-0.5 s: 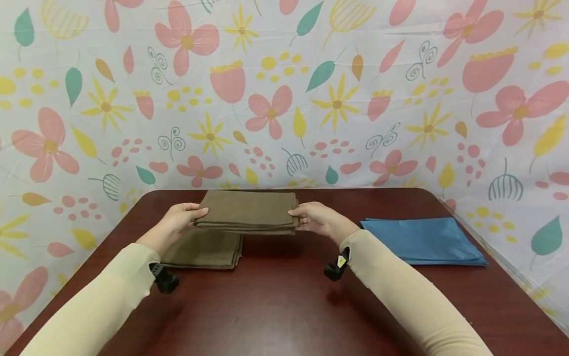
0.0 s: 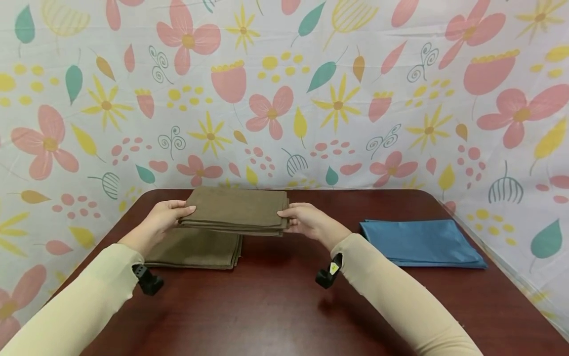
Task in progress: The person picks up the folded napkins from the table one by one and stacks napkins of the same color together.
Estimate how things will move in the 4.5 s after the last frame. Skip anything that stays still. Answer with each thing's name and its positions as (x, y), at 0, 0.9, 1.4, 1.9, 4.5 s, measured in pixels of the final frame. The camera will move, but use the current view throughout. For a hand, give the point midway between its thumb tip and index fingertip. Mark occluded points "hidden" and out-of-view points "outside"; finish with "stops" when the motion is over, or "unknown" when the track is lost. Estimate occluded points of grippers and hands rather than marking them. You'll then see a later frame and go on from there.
folded olive-brown napkin: (236, 210) (203, 215) (195, 223) (190, 231) (191, 238)
left hand: (202, 204) (166, 211) (159, 219) unknown
right hand: (294, 208) (261, 217) (251, 225) (245, 230) (266, 231)

